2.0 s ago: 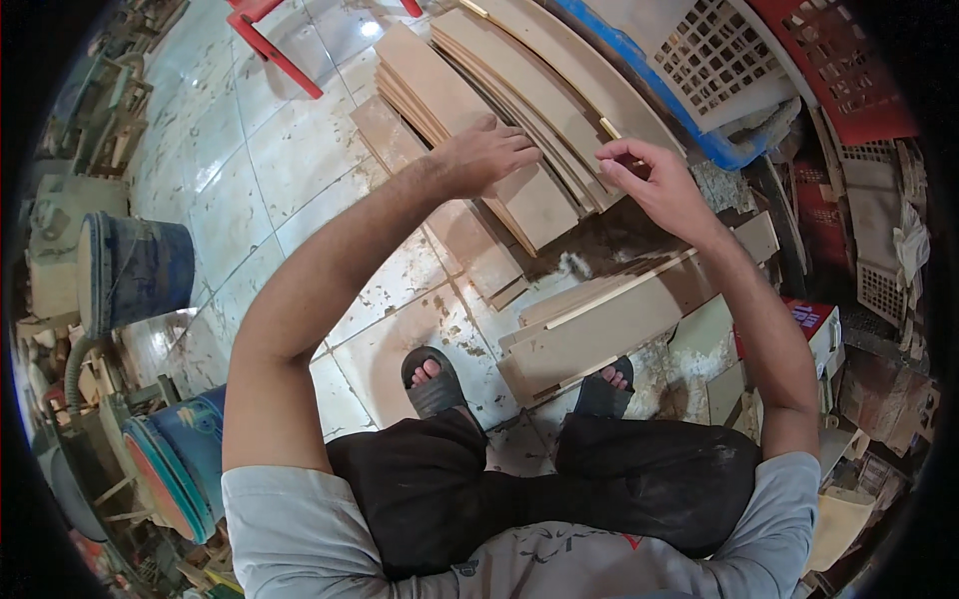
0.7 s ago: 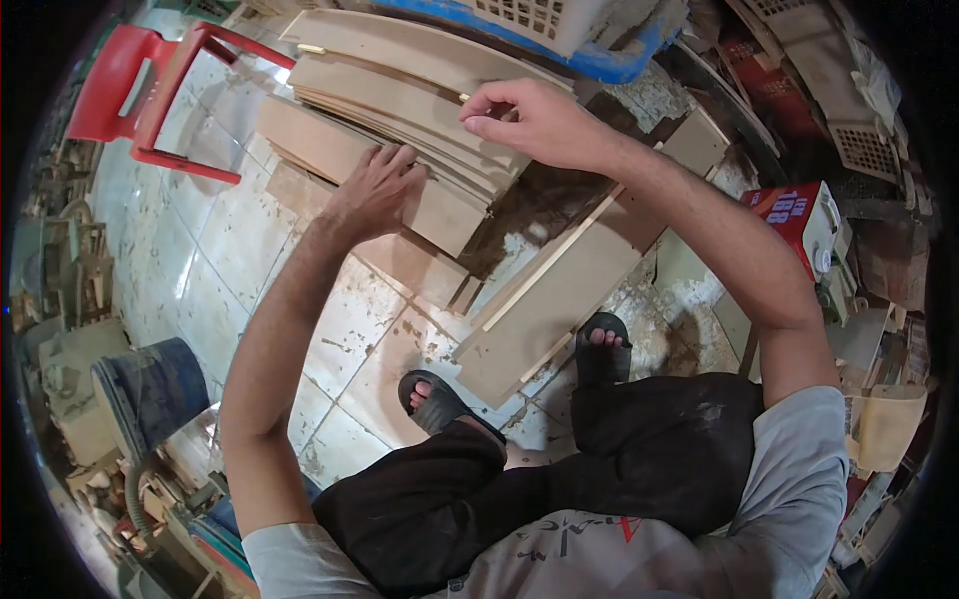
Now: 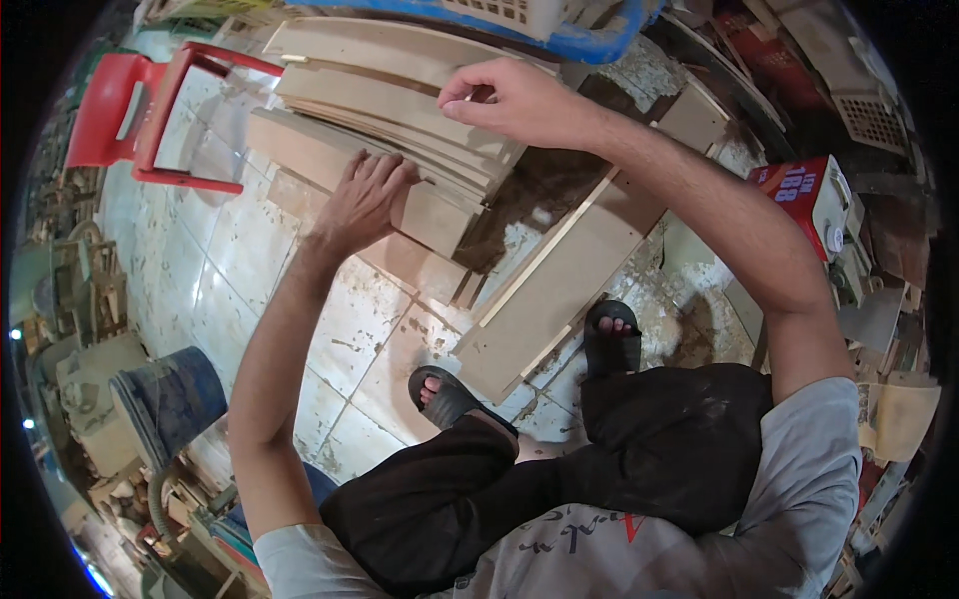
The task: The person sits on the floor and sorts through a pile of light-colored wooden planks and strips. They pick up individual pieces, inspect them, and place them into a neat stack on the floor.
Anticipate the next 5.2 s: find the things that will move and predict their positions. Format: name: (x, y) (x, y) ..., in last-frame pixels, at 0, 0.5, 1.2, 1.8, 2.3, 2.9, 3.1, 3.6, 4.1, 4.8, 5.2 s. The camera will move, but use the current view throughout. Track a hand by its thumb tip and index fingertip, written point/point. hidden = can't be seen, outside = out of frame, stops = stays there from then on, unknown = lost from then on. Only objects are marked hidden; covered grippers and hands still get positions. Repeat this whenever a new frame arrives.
light wooden plank: (357, 177) (319, 243) (343, 248) (332, 253) stops
light wooden plank: hidden (369, 172) (369, 172) (369, 172) (369, 172) (372, 179) (370, 177) (367, 178) (371, 177) (365, 184) (346, 188)
left hand: (396, 206)/(410, 173) (386, 250)/(404, 237) (425, 266)/(435, 242) (421, 227)/(440, 180) (412, 228)/(433, 187) (422, 235)/(457, 188) (422, 230)/(456, 188) (424, 222)/(449, 193) (427, 226)/(451, 197) (426, 232)/(446, 197) (404, 225)/(417, 163)
right hand: (447, 110)/(450, 106) (459, 104)/(459, 102) (467, 105)/(463, 103) (453, 111)/(455, 111) (454, 110)/(455, 108) (508, 228)/(520, 220) (513, 227)/(522, 222) (504, 231)/(503, 225) (511, 219)/(505, 213) (475, 257)/(482, 224) (447, 233)/(453, 176)

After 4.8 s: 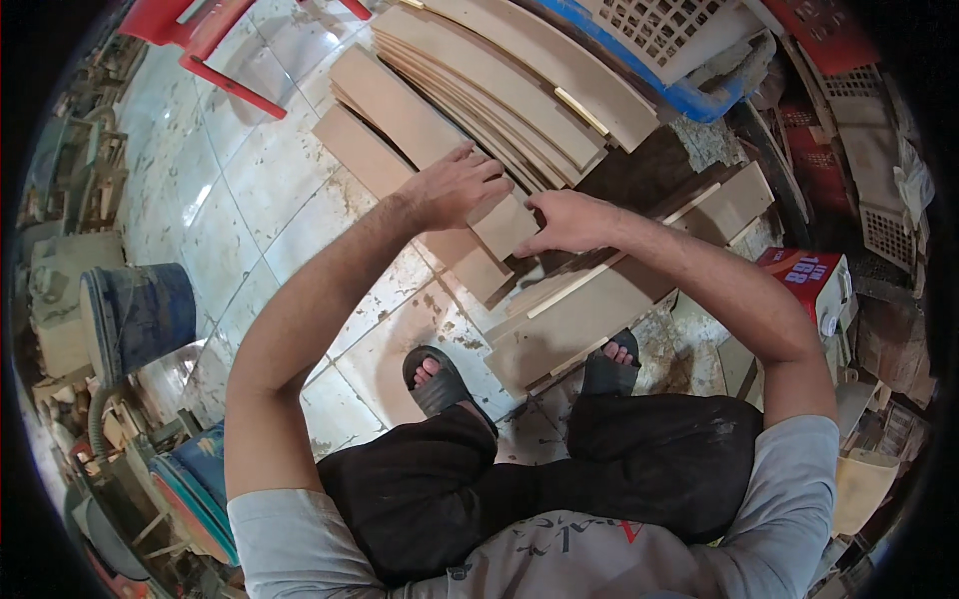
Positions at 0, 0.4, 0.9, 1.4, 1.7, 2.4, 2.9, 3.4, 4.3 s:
light wooden plank: (435, 147) (416, 144) (404, 200) (405, 189) (406, 194) hidden hidden hidden hidden
light wooden plank: hidden hidden (435, 143) (435, 143) (434, 142) (394, 179) (411, 192) (411, 177) (409, 180)
left hand: (474, 213)/(507, 186) (457, 199)/(491, 145) (390, 184)/(413, 164) (402, 220)/(419, 170) (427, 205)/(420, 171) (392, 216)/(410, 154) (407, 228)/(396, 155) (382, 155)/(365, 168) (366, 159)/(359, 162)
right hand: (522, 251)/(532, 223) (506, 220)/(523, 169) (456, 291)/(477, 236) (487, 236)/(497, 206) (490, 236)/(497, 190) (464, 270)/(477, 226) (472, 190)/(484, 165) (457, 176)/(469, 139) (456, 177)/(465, 133)

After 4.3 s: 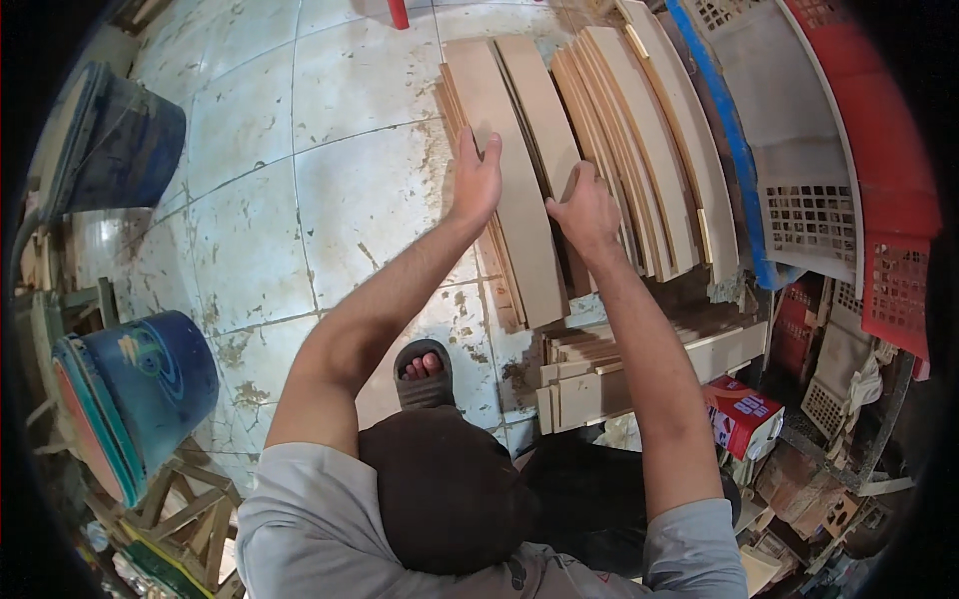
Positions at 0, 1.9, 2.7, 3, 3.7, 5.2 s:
left hand: (493, 135)/(468, 128) (491, 134)/(466, 128) (497, 147)/(476, 127) (494, 152)/(463, 134) (492, 154)/(476, 132) (539, 211)/(559, 194)
right hand: (551, 203)/(581, 172) (553, 206)/(583, 170) (547, 209)/(585, 173) (537, 203)/(569, 194) (553, 188)/(568, 187) (663, 285)/(650, 272)

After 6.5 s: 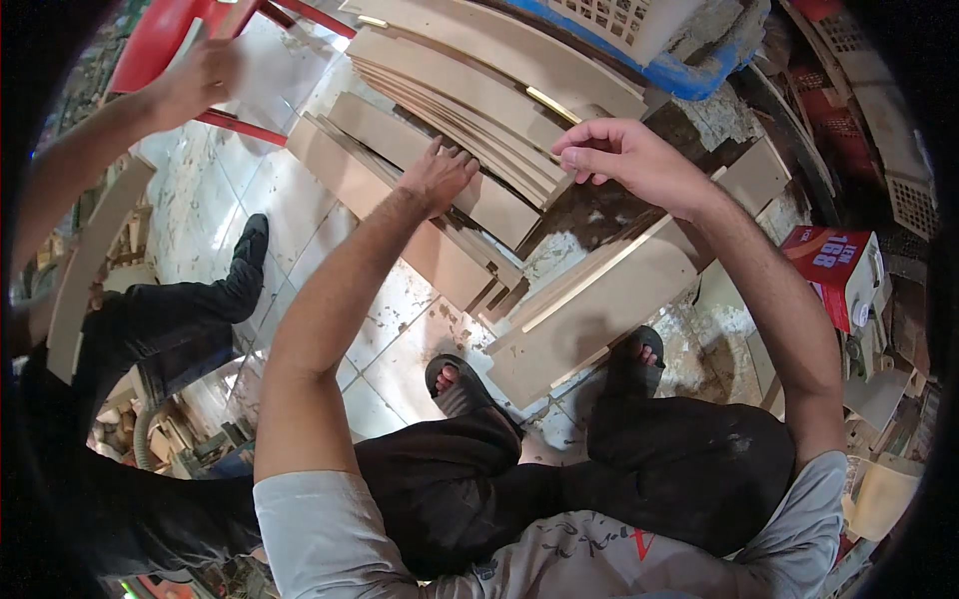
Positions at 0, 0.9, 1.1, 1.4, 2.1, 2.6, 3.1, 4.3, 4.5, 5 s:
bundle of light wooden planks: (435, 165) (437, 169) (433, 169) (431, 170) (447, 180) (384, 206) (377, 223) stops
bundle of light wooden planks: hidden hidden hidden hidden hidden hidden (418, 161) (438, 166) stops
left hand: (446, 193)/(466, 165) (455, 186)/(471, 168) (451, 184)/(469, 169) (441, 190)/(462, 165) (473, 215)/(508, 167) (413, 220)/(427, 199) (404, 255)/(424, 193) (444, 179)/(464, 160) (450, 180)/(469, 157) (446, 188)/(467, 161)
right hand: (565, 156)/(555, 154) (557, 158)/(549, 155) (550, 163)/(541, 162) (527, 193)/(529, 183) (518, 231)/(527, 209) (440, 238)/(436, 239) (469, 241)/(473, 228) (504, 154)/(496, 154) stops

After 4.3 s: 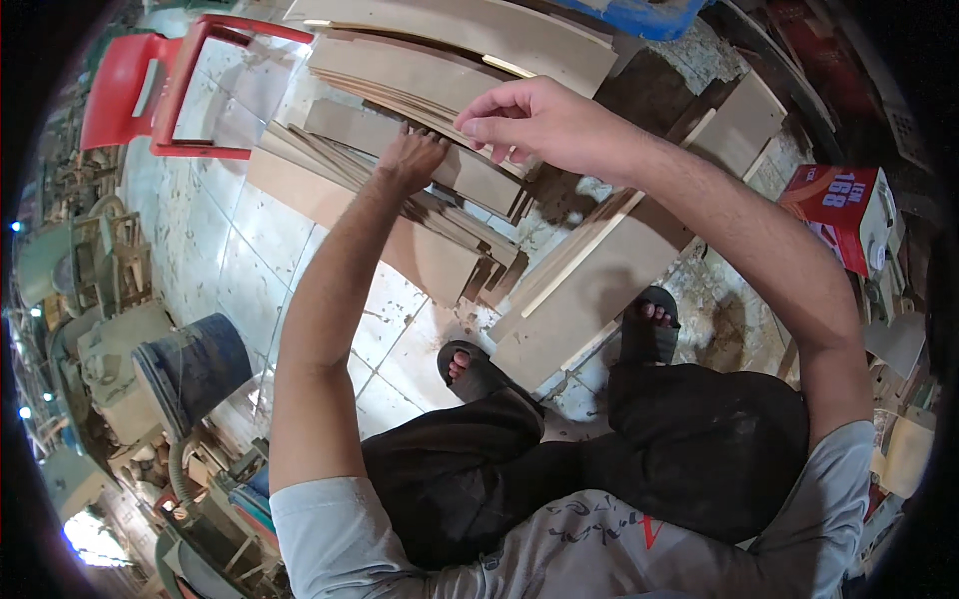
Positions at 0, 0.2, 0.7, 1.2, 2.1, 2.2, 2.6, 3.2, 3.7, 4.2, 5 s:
bundle of light wooden planks: (417, 153) (414, 155) (415, 156) (415, 155) (395, 146) (402, 145) (335, 186) (352, 208) stops
left hand: (425, 165)/(442, 142) (431, 165)/(446, 138) (428, 174)/(445, 143) (428, 169)/(453, 136) (382, 170)/(405, 105) (380, 165)/(401, 99) (338, 208)/(360, 145) (380, 263)/(359, 176) (309, 241)/(299, 230) (313, 231)/(311, 219) (314, 231)/(318, 218)
right hand: (465, 131)/(461, 132) (465, 127)/(461, 130) (463, 124)/(463, 128) (464, 123)/(461, 127) (427, 160)/(453, 144) (433, 164)/(449, 144) (410, 221)/(415, 196) (465, 198)/(473, 178) (461, 179)/(459, 157) (453, 184)/(451, 152) (461, 189)/(444, 156)

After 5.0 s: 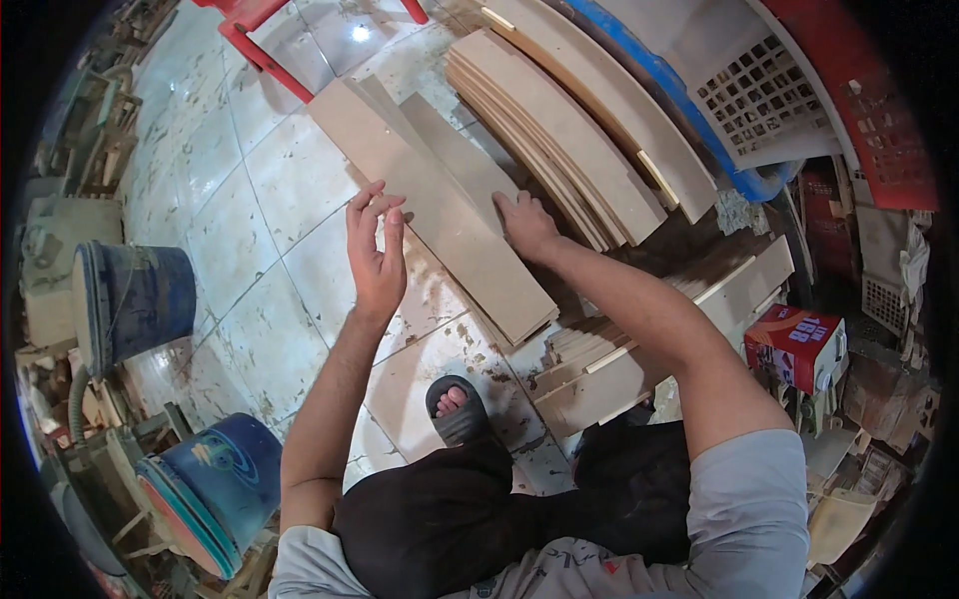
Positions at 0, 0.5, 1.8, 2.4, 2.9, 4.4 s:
bundle of light wooden planks: (437, 207) (437, 207) (438, 192) (441, 190) (451, 189) (478, 157)
wooden plank with edge strips: (617, 93) (617, 93) (617, 93) (617, 93) (617, 93) (585, 69)
left hand: (397, 212)/(402, 201) (390, 208)/(376, 186) (333, 163)/(378, 135) (348, 132)/(401, 119) (389, 200)/(429, 185) (438, 185)/(490, 171)
right hand: (506, 233)/(504, 197) (507, 213)/(522, 196) (463, 170)/(466, 149) (427, 121)/(407, 152) (482, 165)/(476, 184) (617, 133)/(632, 93)

